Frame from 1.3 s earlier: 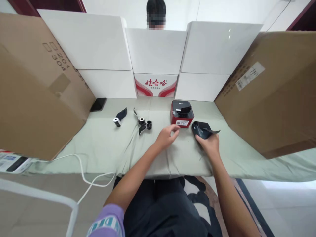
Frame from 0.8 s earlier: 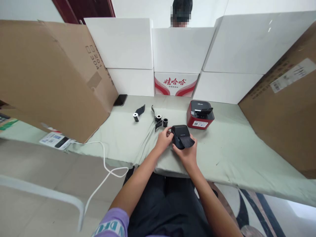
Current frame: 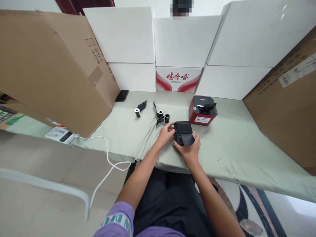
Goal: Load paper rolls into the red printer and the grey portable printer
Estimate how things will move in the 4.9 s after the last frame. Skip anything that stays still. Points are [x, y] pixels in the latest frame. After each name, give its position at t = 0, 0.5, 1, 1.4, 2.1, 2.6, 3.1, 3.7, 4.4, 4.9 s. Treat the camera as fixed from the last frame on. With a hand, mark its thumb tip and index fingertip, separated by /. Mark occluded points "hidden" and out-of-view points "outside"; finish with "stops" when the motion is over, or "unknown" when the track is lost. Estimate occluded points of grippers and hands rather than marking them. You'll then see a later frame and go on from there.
left hand: [174, 131]/[176, 123] [174, 130]/[176, 123] [174, 130]/[176, 123] [174, 130]/[175, 123] [170, 138]/[176, 131] [167, 139]/[175, 131] [168, 136]/[175, 130] stops
right hand: [175, 140]/[190, 131] [175, 141]/[189, 131] [175, 141]/[188, 131] [175, 141]/[190, 131] [175, 140]/[191, 130] [174, 139]/[191, 130] [191, 140]/[185, 129] [193, 121]/[187, 118] [184, 128]/[182, 126] [187, 128]/[184, 126]

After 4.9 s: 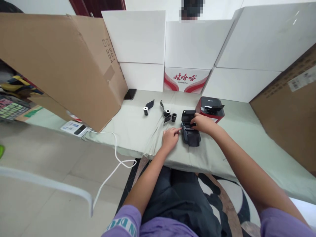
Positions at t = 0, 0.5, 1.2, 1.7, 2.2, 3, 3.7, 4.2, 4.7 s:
white-ended paper roll with short black tail: [146, 111] [146, 111] [146, 111] [146, 111] [151, 107] [192, 123] [190, 125] stops
white paper roll with long black tail: [190, 126] [193, 122] [156, 121] [154, 127] stops
right hand: [194, 128]/[191, 125] [196, 125]/[197, 123] [156, 124]/[153, 118] [147, 113]/[149, 108] [152, 110]/[151, 106] [193, 127]/[193, 122] [192, 127]/[189, 123] [195, 128]/[194, 131] [196, 119]/[193, 118]

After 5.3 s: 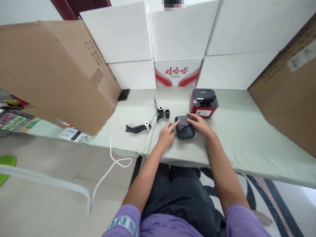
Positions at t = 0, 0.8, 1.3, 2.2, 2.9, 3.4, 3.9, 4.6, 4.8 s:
grey portable printer: [185, 128] [184, 127] [184, 127] [183, 127] [185, 126] [185, 127] [185, 127] [185, 126] [192, 126]
left hand: [172, 131]/[179, 122] [176, 128]/[181, 125] [176, 127]/[175, 120] [169, 132]/[177, 126] [177, 133]/[183, 126] [181, 127]/[184, 125] [178, 123]/[176, 116] [176, 124]/[177, 117] [176, 124]/[178, 118]
right hand: [186, 120]/[185, 114] [192, 125]/[185, 114] [190, 124]/[186, 114] [191, 126]/[186, 116] [188, 117]/[186, 113] [189, 122]/[187, 114] [188, 122]/[185, 115] [178, 135]/[193, 124] [186, 132]/[199, 125]

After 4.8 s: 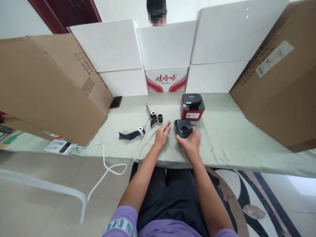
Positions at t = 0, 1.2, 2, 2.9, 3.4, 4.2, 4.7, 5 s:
red printer with black lid: [193, 107] [189, 110] [183, 117] stops
grey portable printer: [183, 128] [214, 127] stops
black paper roll with white end and long tail: hidden hidden hidden [182, 117] [182, 112] [129, 121] stops
left hand: [169, 127]/[170, 121] [181, 109]/[181, 105] [172, 117]/[172, 110] [177, 111]/[180, 110] [181, 115]/[185, 113] [134, 120]/[128, 123] [156, 116]/[157, 111] [142, 113]/[144, 107]
right hand: [179, 135]/[190, 127] [200, 112]/[197, 107] [199, 111]/[192, 110] [193, 104]/[189, 108] stops

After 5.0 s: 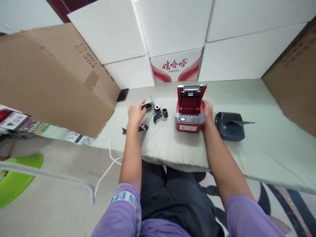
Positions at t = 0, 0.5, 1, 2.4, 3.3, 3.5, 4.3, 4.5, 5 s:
black paper roll with white end: [157, 109] [157, 109] [158, 100] [188, 108] [189, 100] [185, 102] [190, 109] [188, 103] [169, 95]
left hand: [144, 108]/[147, 101] [152, 111]/[153, 104] [158, 96]/[155, 99] [191, 107]/[191, 106] [187, 95]/[189, 100] [187, 101]/[186, 101] [190, 110]/[193, 107] [187, 101]/[189, 103] [174, 90]/[177, 90]

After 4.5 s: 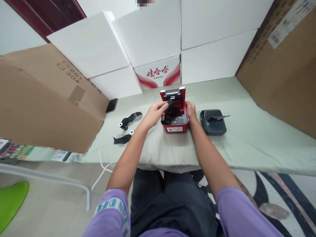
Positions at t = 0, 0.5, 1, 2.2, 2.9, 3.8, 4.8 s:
red printer with black lid: [175, 117] [174, 117] [174, 116] [175, 117] [175, 117] [175, 116] [174, 109]
black paper roll with white end: [170, 106] [147, 101] [165, 109] [174, 107] [175, 108] hidden hidden
left hand: [168, 104]/[172, 105] [151, 96]/[156, 95] [167, 99]/[169, 102] [175, 110]/[177, 103] [178, 107]/[179, 110] [163, 109]/[165, 104] unknown
right hand: [185, 101]/[184, 105] [185, 100]/[183, 105] [185, 101]/[183, 104] [185, 101]/[183, 104] [185, 101]/[183, 104] [182, 107]/[180, 97] [181, 106]/[179, 100]

